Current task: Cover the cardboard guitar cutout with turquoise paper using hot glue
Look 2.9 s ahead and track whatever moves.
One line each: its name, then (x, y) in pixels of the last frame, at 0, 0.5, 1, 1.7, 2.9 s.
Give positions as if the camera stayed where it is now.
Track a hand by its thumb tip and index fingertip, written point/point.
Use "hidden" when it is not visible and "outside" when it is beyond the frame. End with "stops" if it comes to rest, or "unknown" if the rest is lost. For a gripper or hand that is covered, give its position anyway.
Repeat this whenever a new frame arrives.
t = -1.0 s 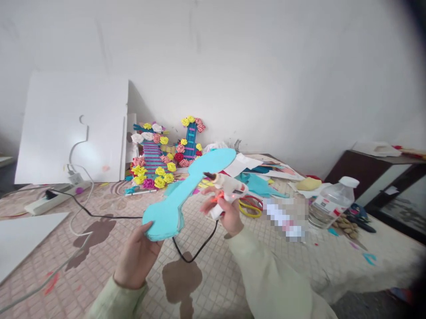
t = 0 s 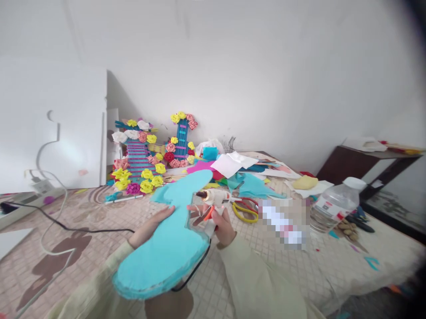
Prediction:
turquoise paper-covered guitar cutout: (173, 227) (166, 228) (168, 232) (166, 237) (152, 229)
white hot glue gun: (216, 200) (207, 200) (204, 207) (199, 210) (201, 216)
left hand: (178, 209)/(184, 209) (165, 218)/(167, 204) (167, 225)/(169, 212) (166, 224)/(168, 210) (151, 222)/(154, 206)
right hand: (211, 213)/(203, 215) (202, 211)/(197, 210) (183, 232)/(191, 219) (183, 234)/(187, 223) (193, 228)/(196, 234)

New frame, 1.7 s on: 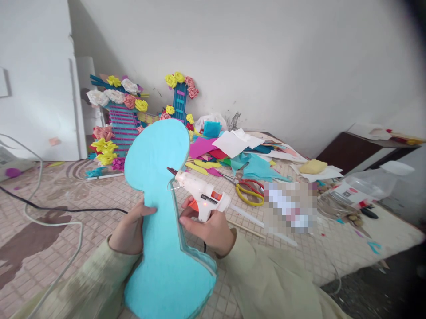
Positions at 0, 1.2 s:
turquoise paper-covered guitar cutout: (160, 222) (141, 213)
left hand: (159, 208)/(162, 190) (140, 206)/(143, 186)
right hand: (182, 221)/(186, 207) (195, 214)/(198, 220)

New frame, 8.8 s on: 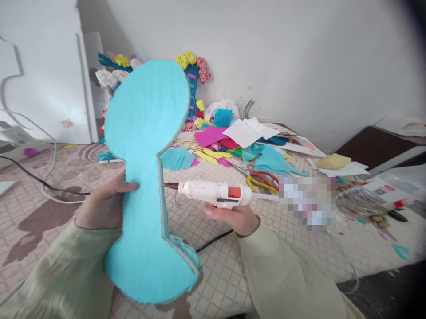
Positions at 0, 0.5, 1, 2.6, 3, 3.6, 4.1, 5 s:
turquoise paper-covered guitar cutout: (142, 191) (132, 182) (129, 181) (139, 187) (137, 186) (134, 185) (131, 181) (128, 179)
white hot glue gun: (214, 193) (211, 199) (210, 200) (210, 196) (210, 198) (209, 199) (210, 199) (206, 204)
left hand: (141, 182)/(149, 156) (131, 176)/(139, 152) (129, 174)/(136, 151) (141, 179)/(145, 157) unknown
right hand: (205, 212)/(210, 213) (204, 220)/(206, 218) (203, 220)/(208, 220) (203, 215)/(205, 216) (203, 217)/(202, 216) (202, 218)/(199, 215) (204, 219)/(207, 219) (203, 224)/(217, 224)

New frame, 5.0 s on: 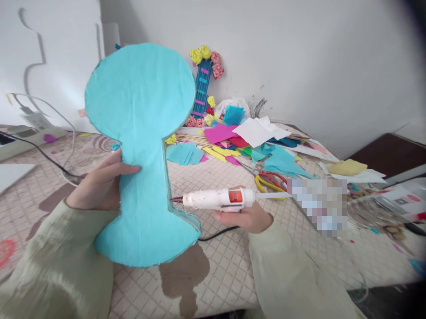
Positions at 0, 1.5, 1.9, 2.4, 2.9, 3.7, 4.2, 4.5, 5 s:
turquoise paper-covered guitar cutout: (143, 168) (146, 172) (146, 172) (146, 172) (145, 172) (145, 172) (130, 168) (124, 164) (156, 176)
white hot glue gun: (217, 199) (219, 201) (217, 203) (217, 203) (217, 203) (217, 203) (231, 175) (230, 173) (198, 170)
left hand: (145, 165)/(150, 143) (149, 167)/(154, 147) (149, 167)/(153, 146) (149, 168)/(154, 147) (147, 167)/(152, 147) (148, 167)/(153, 147) (131, 161)/(140, 142) (122, 161)/(131, 147) (155, 176)/(158, 160)
right hand: (214, 218)/(227, 220) (217, 220)/(231, 220) (217, 220)/(232, 222) (218, 221)/(232, 222) (217, 221)/(231, 222) (217, 222)/(230, 221) (224, 192)/(223, 194) (220, 175)/(220, 178) (208, 172)/(205, 178)

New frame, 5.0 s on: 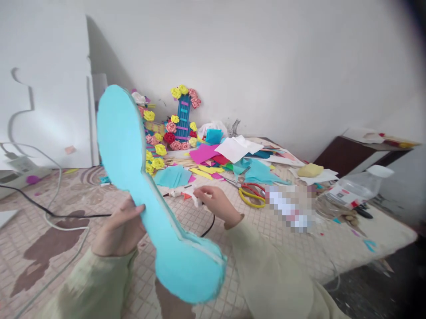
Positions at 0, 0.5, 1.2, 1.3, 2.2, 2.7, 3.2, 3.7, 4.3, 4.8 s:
turquoise paper-covered guitar cutout: (152, 206) (155, 219) (164, 220) (163, 220) (169, 225) (169, 222) (164, 227) (166, 223) (160, 229) (156, 225)
thin wooden stick: hidden (218, 215) (182, 198) (185, 201) (183, 207) (185, 207) (183, 207) (187, 206) (187, 205) (180, 213)
left hand: (151, 206)/(152, 192) (151, 211)/(155, 193) (161, 200)/(161, 198) (162, 201)/(162, 200) (167, 203)/(170, 204) (169, 200)/(168, 198) (165, 204)/(163, 204) (162, 200)/(162, 202) (163, 205)/(164, 201) (158, 205)/(160, 201)
right hand: (196, 193)/(195, 198) (226, 222)/(230, 219) (186, 204)/(186, 205) (188, 208)/(188, 209) (187, 217)/(187, 216) (192, 218)/(193, 217) (191, 218)/(191, 219) (198, 214)/(195, 217) (198, 213)/(195, 213) (193, 220)/(188, 219)

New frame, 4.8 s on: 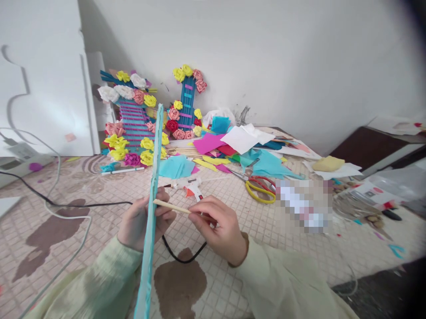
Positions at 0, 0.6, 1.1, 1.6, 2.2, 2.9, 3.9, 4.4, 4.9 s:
turquoise paper-covered guitar cutout: (150, 222) (154, 221) (155, 223) (148, 216) (149, 219) (153, 214) (146, 212) (147, 212) (152, 213)
thin wooden stick: (178, 209) (184, 208) (184, 205) (182, 210) (176, 219) (179, 217) (177, 219) (183, 213) (197, 213)
left hand: (153, 200)/(157, 194) (156, 193)/(157, 190) (157, 195)/(157, 193) (152, 197)/(156, 191) (152, 194)/(154, 192) (148, 193)/(148, 191) (142, 192)/(140, 190) (142, 191)/(142, 188) (147, 193)/(149, 190)
right hand: (193, 217)/(188, 215) (199, 215)/(192, 216) (198, 213)/(197, 214) (196, 218)/(196, 220) (193, 225)/(191, 229) (194, 225)/(192, 231) (193, 226)/(192, 228) (196, 222)/(196, 222) (198, 220)/(199, 220)

